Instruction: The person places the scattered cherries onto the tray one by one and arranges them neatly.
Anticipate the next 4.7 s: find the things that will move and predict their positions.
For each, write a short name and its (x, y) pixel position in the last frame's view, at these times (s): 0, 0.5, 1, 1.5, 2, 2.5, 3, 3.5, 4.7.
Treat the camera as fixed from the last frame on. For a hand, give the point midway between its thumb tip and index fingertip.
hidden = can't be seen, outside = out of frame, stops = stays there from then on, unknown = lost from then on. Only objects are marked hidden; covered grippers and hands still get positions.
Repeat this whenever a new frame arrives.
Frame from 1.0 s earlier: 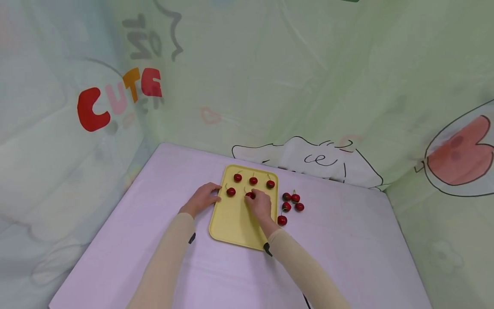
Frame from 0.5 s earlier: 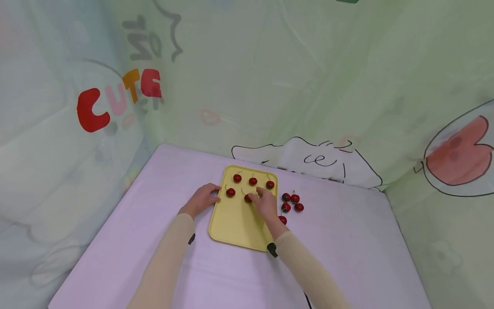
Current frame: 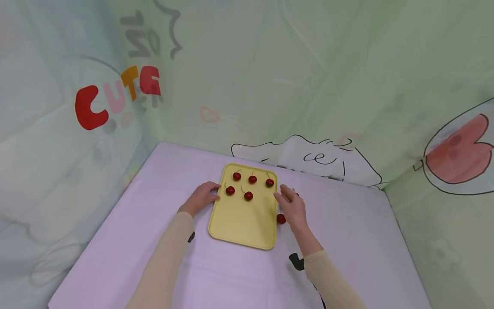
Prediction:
red cherry: (281, 219) (281, 219) (281, 219) (281, 218) (281, 216) (281, 213) (273, 203) (266, 198) (265, 200)
right hand: (289, 188) (304, 199) (298, 212) (294, 213) (292, 213) (291, 210) (284, 200) (276, 195) (277, 198)

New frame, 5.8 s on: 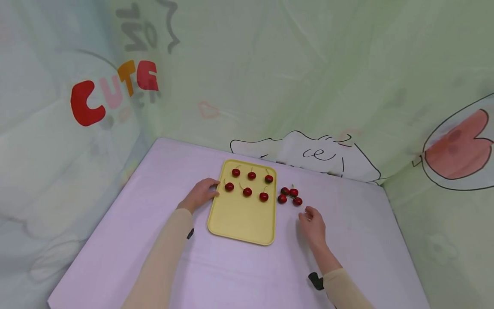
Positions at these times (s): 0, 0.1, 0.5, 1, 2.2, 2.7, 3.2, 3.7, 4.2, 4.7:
red cherry: (297, 202) (297, 202) (297, 202) (297, 202) (301, 200) (287, 192) (269, 192) (236, 199) (225, 204) (224, 204)
right hand: (315, 210) (317, 212) (319, 210) (316, 200) (313, 195) (299, 188) (280, 188) (247, 196) (235, 201) (233, 201)

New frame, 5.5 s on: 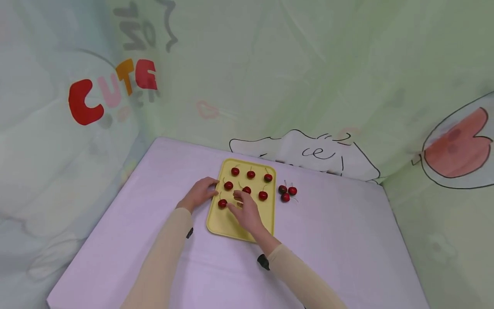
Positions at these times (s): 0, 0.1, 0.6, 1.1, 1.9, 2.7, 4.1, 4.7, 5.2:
red cherry: (286, 197) (286, 197) (286, 197) (286, 197) (286, 197) (286, 196) (286, 198) (277, 197) (264, 199)
right hand: (243, 198) (248, 198) (278, 203) (298, 211) (299, 202) (299, 193) (298, 195) (288, 194) (276, 197)

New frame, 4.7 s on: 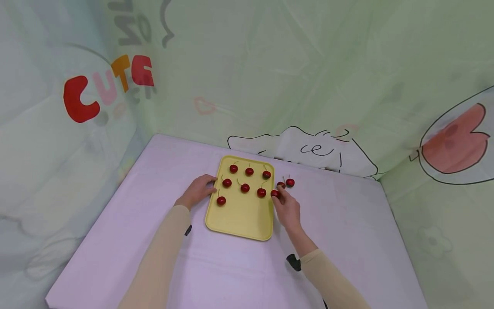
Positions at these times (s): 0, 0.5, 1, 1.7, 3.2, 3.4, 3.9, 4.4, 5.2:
red cherry: (276, 194) (263, 196) (247, 204) (240, 205) stops
right hand: (286, 191) (274, 194) (258, 201) (249, 203) (263, 203) (270, 207) (287, 211) (299, 208) (309, 188)

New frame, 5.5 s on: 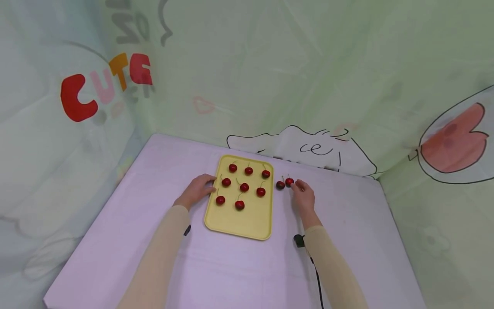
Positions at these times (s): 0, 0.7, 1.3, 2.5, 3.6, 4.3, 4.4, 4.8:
red cherry: (289, 182) (289, 181) (291, 182) (281, 193) (267, 204) (260, 207) stops
right hand: (307, 182) (302, 178) (303, 178) (292, 189) (277, 200) (268, 204) stops

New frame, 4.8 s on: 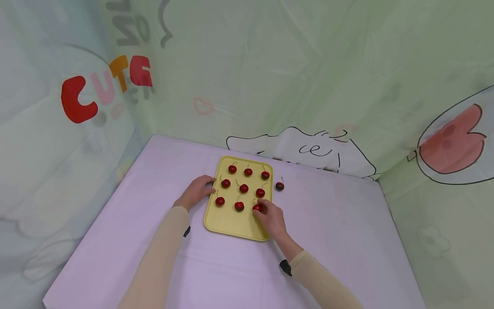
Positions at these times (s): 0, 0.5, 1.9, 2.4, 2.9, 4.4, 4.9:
right hand: (266, 206) (272, 203) (297, 192) (297, 187) (296, 184) (293, 181) (293, 180)

